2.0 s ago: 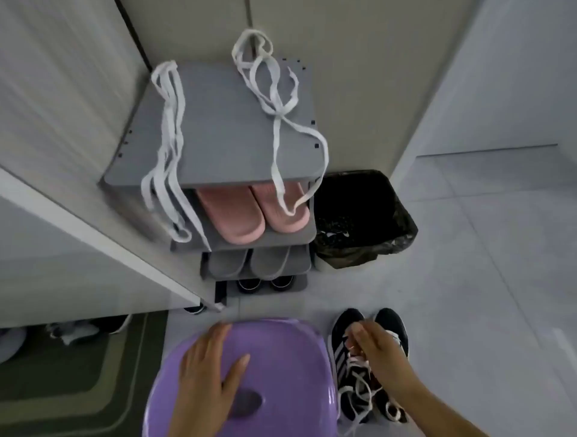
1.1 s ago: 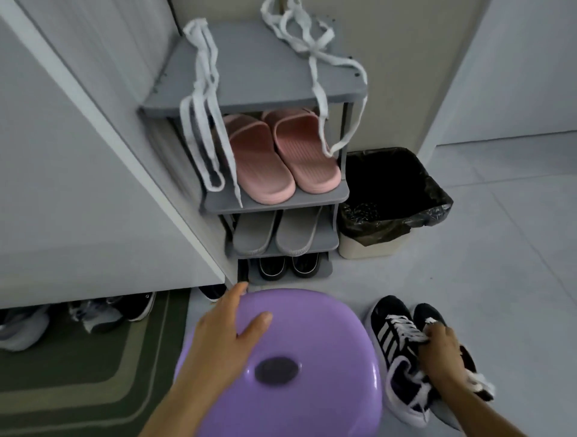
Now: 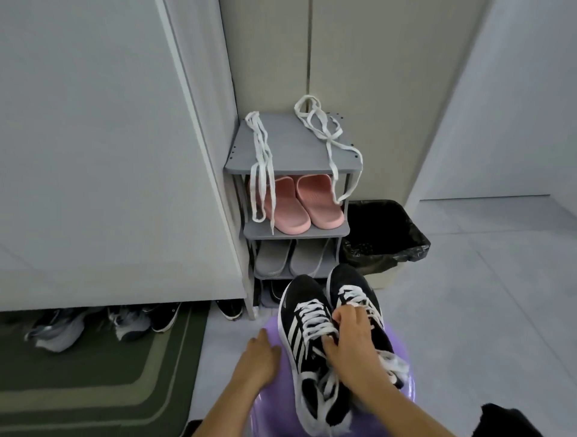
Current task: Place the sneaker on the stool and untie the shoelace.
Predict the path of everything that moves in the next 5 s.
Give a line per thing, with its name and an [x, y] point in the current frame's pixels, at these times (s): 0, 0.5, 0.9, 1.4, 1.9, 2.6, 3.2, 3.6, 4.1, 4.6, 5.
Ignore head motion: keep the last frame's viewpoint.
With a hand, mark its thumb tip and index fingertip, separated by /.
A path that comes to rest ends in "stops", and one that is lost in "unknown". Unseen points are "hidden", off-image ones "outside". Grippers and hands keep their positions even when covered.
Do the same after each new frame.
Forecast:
black sneaker with white stripes: [311, 351] [322, 357] [317, 352] stops
black sneaker with white stripes: [365, 326] [371, 341] [364, 338] stops
purple plastic stool: [330, 374] [335, 386] stops
left hand: [275, 340]/[266, 329] [316, 365]/[299, 349] [313, 343]/[303, 338] [304, 335]/[306, 336] [301, 331]/[297, 336] [305, 332]/[296, 350] [306, 332]/[309, 343] [285, 332]/[291, 341] [304, 330]/[306, 326] [293, 325]/[297, 330] [279, 323]/[285, 329]
right hand: [329, 332]/[332, 320] [381, 319]/[388, 312] [370, 328]/[378, 310] [330, 322]/[331, 324] [335, 332]/[339, 332] [334, 330]/[344, 331] [340, 325]/[348, 331] [343, 318]/[357, 326] [328, 325]/[324, 310] [330, 326]/[339, 333] [347, 317]/[350, 319]

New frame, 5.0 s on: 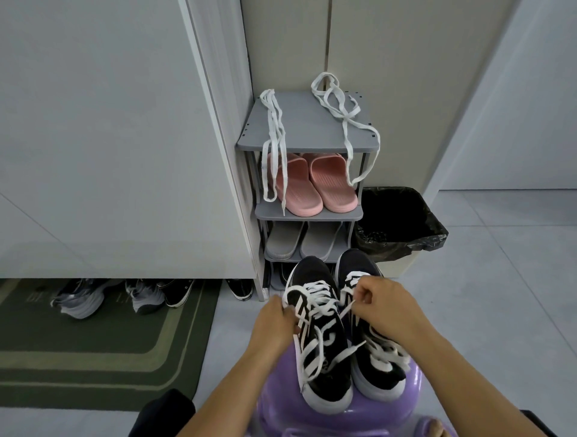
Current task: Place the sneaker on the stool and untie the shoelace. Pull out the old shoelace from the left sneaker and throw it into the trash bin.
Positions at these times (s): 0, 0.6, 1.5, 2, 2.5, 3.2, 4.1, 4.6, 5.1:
black sneaker with white stripes: [319, 333] [320, 333] [307, 340] [311, 343] [311, 342] [306, 340] [310, 351] [313, 347] [324, 342]
white shoelace: [318, 306] [318, 304] [300, 308] [310, 309] [313, 309] [308, 307] [330, 311] [318, 312] [322, 309]
left hand: [285, 302]/[291, 308] [309, 303]/[315, 305] [251, 275]/[259, 280] [300, 305]/[299, 316] [303, 316]/[294, 329] [267, 268]/[268, 282] [301, 345]/[301, 312] [306, 336]/[304, 308] [306, 334]/[306, 307]
right hand: [354, 300]/[357, 301] [334, 296]/[348, 298] [325, 320]/[330, 308] [330, 321]/[333, 303] [329, 321]/[335, 314] [328, 326]/[330, 306] [413, 257]/[417, 258] [326, 324]/[338, 344] [349, 292]/[351, 304]

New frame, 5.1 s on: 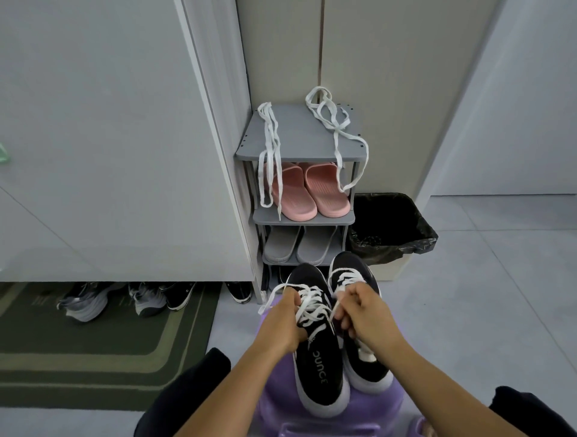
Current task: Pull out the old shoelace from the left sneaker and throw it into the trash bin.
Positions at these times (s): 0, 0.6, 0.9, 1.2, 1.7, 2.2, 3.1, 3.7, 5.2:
black sneaker with white stripes: [316, 338] [316, 340] [316, 339] [314, 339] [308, 335] [308, 334] [300, 335] [305, 346] [313, 344]
white shoelace: [314, 305] [316, 307] [315, 306] [312, 304] [308, 301] [306, 303] [301, 299] [307, 308] [310, 310]
left hand: [300, 330]/[300, 305] [307, 322]/[305, 325] [313, 323]/[311, 322] [301, 316]/[304, 312] [299, 302]/[295, 300] [302, 318]/[310, 314] [294, 310]/[264, 297] [303, 321]/[303, 325] [270, 307]/[271, 307]
right hand: [339, 290]/[340, 300] [336, 322]/[345, 343] [332, 318]/[335, 331] [334, 316]/[340, 326] [335, 311]/[341, 314] [343, 297]/[344, 301] [315, 313]/[317, 317] [322, 318]/[321, 323] [346, 298]/[338, 308]

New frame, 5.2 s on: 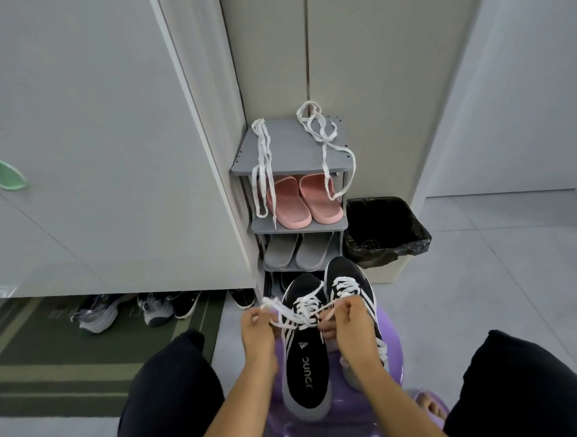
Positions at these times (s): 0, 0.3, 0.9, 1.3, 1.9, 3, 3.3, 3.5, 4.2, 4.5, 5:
black sneaker with white stripes: [306, 344] [306, 344] [309, 346] [308, 347] [305, 345] [291, 340] [294, 339] [297, 339] [300, 336] [303, 325] [302, 335]
white shoelace: [305, 313] [309, 312] [308, 312] [309, 313] [304, 312] [298, 311] [303, 308] [307, 305] [306, 306] [305, 301] [298, 302]
left hand: [268, 311]/[268, 311] [284, 301]/[294, 310] [315, 327]/[308, 319] [296, 340]/[293, 318] [303, 344]/[296, 323] [281, 314]/[285, 319] [289, 324]/[293, 326] [291, 323]/[295, 325] [287, 315]/[292, 319] [282, 295]/[288, 298] [260, 257]/[262, 259]
right hand: [338, 301]/[331, 310] [318, 319]/[324, 322] [315, 322]/[322, 329] [348, 297]/[342, 304] [337, 299]/[339, 313] [320, 325]/[323, 334] [360, 271]/[353, 273] [356, 253]/[352, 262] [309, 324]/[315, 323] [315, 318]/[319, 317] [318, 320]/[320, 319]

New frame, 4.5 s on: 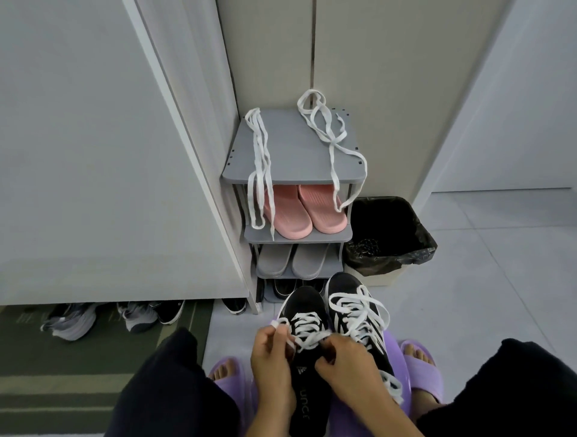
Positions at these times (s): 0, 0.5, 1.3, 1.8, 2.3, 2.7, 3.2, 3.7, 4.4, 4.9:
black sneaker with white stripes: [307, 363] [306, 372] [300, 365] [298, 372] [298, 372] [299, 369] [304, 371] [304, 372] [306, 371] [303, 363]
left hand: [281, 323]/[288, 328] [257, 283]/[260, 287] [281, 307]/[283, 314] [272, 312]/[273, 324] [284, 349]/[287, 352] [292, 348]/[293, 346] [292, 352]/[296, 354] [289, 352]/[293, 355] [302, 343]/[302, 347] [289, 341]/[290, 346]
right hand: [319, 351]/[323, 348] [323, 355]/[325, 352] [325, 358]/[326, 354] [325, 356]/[330, 356] [300, 351]/[314, 328] [302, 348]/[312, 324] [295, 371]/[298, 361] [300, 359]/[300, 352] [320, 333]/[315, 341] [322, 330]/[324, 344]

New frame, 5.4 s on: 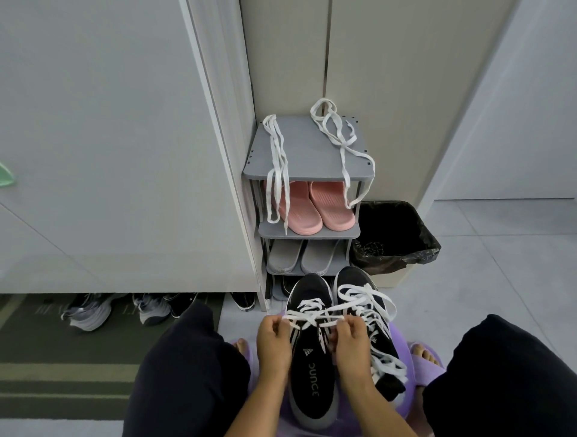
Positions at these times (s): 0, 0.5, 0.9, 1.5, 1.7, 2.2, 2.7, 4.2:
left hand: [286, 318]/[289, 323] [296, 319]/[295, 324] [288, 312]/[289, 316] [284, 307]/[285, 312] [312, 323]/[312, 317] [269, 308]/[274, 312] [291, 305]/[293, 315] [292, 309]/[294, 305]
right hand: [336, 319]/[334, 322] [329, 311]/[332, 318] [342, 298]/[339, 310] [352, 286]/[349, 302] [319, 321]/[330, 328] [363, 290]/[364, 302] [337, 312]/[337, 321] [339, 302]/[335, 309]

